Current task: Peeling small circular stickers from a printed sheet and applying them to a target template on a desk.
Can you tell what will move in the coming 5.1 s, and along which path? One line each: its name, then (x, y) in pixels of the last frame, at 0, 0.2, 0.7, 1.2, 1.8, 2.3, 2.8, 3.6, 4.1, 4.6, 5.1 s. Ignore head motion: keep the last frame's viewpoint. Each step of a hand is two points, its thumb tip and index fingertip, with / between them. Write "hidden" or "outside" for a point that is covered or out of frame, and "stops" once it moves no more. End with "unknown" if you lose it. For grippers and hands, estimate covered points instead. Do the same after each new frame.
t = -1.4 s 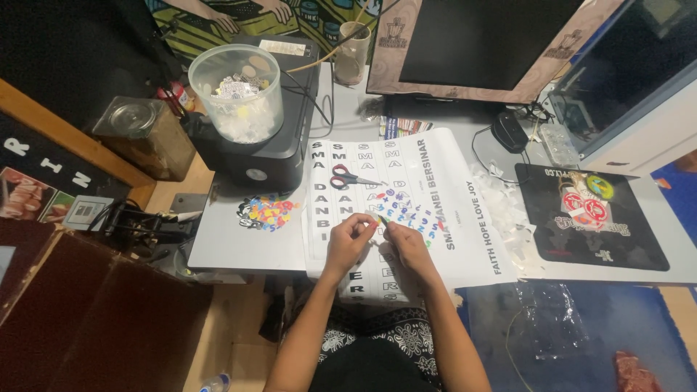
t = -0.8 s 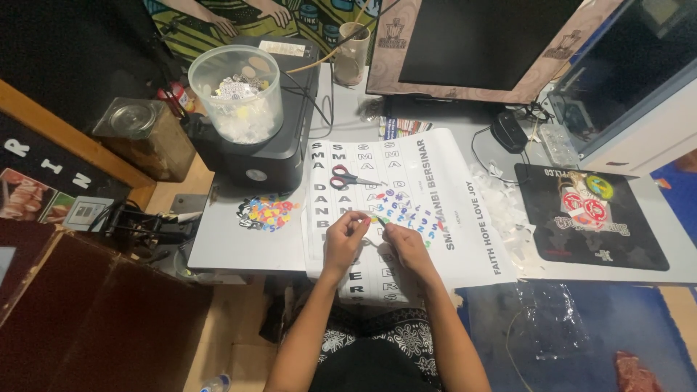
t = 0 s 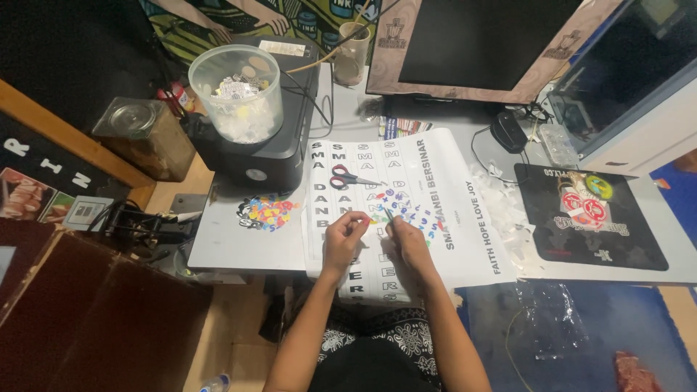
black thread snips: (389, 216) (395, 218) (395, 223) (396, 228) (409, 212) (418, 223) (416, 224) (423, 217) (424, 217) (416, 215) (406, 212)
small cut-out letter sticker: (374, 219) (371, 218) (284, 208) (263, 210) hidden hidden hidden hidden hidden hidden hidden
translucent sheet of colorful letter and number stickers: (408, 212) (408, 212) (408, 212) (408, 212) (405, 212) (402, 212) (399, 213) (390, 212) (382, 218) stops
left hand: (368, 220)/(371, 221) (366, 219)/(371, 219) (280, 211)/(281, 209) (258, 211)/(260, 211) (397, 221)/(405, 208) (393, 226)/(367, 204) (366, 219)/(371, 207) (388, 222)/(365, 203) (379, 215)/(356, 195) (358, 211)/(357, 198) (357, 212)/(360, 206)
right hand: (394, 218)/(390, 240) (402, 214)/(390, 235) (402, 215)/(390, 235) (402, 216)/(392, 237) (398, 213)/(393, 215) (429, 208)/(409, 217) (427, 209)/(404, 221) (418, 216)/(403, 224) (417, 215)/(404, 222) (410, 213)/(399, 219) (403, 211)/(404, 210)

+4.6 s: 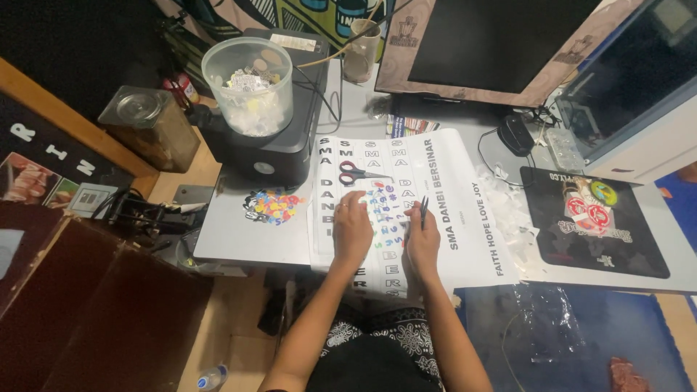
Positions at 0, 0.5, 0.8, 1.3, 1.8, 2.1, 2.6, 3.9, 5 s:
black thread snips: (423, 212) (412, 209) (400, 195) (409, 201) (410, 203) (431, 203) (421, 225) (396, 245) (398, 244)
translucent sheet of colorful letter and number stickers: (390, 218) (385, 218) (380, 219) (383, 220) (383, 217) (400, 204) (376, 194) (399, 196) (402, 202)
left hand: (364, 206)/(364, 193) (363, 208)/(366, 202) (373, 212)/(366, 199) (376, 214)/(364, 198) (380, 211)/(365, 195) (373, 211)/(372, 204) (354, 201)/(347, 188) (378, 216)/(384, 197) (387, 221)/(389, 200)
right hand: (417, 210)/(405, 216) (409, 208)/(410, 208) (398, 202)/(402, 208) (389, 205)/(407, 207) (383, 215)/(397, 199) (406, 196)/(417, 190) (412, 223)/(411, 208) (403, 249)/(394, 266) (403, 249)/(395, 265)

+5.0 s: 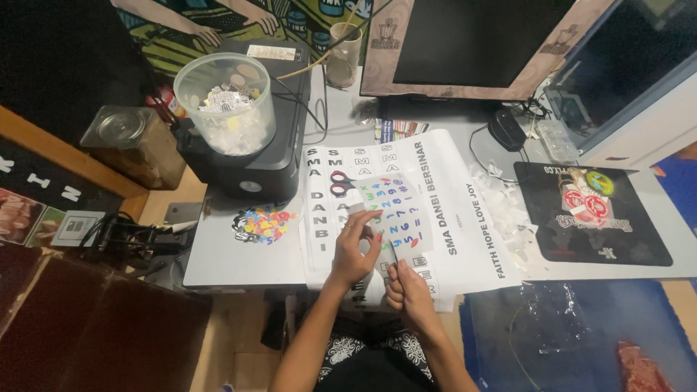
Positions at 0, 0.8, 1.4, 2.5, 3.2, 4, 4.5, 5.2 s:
left hand: (380, 236)/(381, 214) (384, 240)/(383, 214) (372, 229)/(376, 215) (378, 235)/(386, 221) (390, 243)/(394, 223) (384, 237)/(390, 220) (390, 241)/(392, 223) (390, 241)/(393, 225)
right hand: (399, 261)/(393, 279) (403, 260)/(393, 276) (397, 263)/(391, 281) (398, 264)/(393, 283) (401, 259)/(391, 270) (399, 260)/(385, 264) stops

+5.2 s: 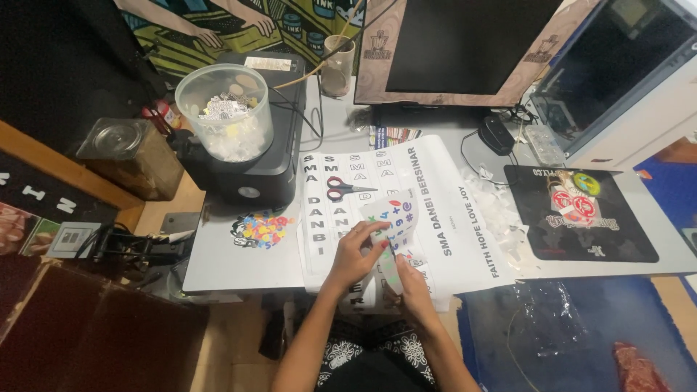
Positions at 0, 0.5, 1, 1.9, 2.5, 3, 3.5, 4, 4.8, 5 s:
translucent sheet of colorful letter and number stickers: (391, 224) (390, 227) (393, 236) (393, 234) (393, 237) (392, 236) (383, 236) (381, 234) (388, 238) (387, 238)
left hand: (387, 242)/(390, 226) (375, 232)/(382, 219) (377, 234)/(383, 223) (378, 235)/(383, 226) (385, 243)/(390, 232) (378, 237)/(384, 229) (375, 236)/(382, 226) (375, 234)/(376, 217) (375, 232)/(372, 218) (374, 231)/(368, 216)

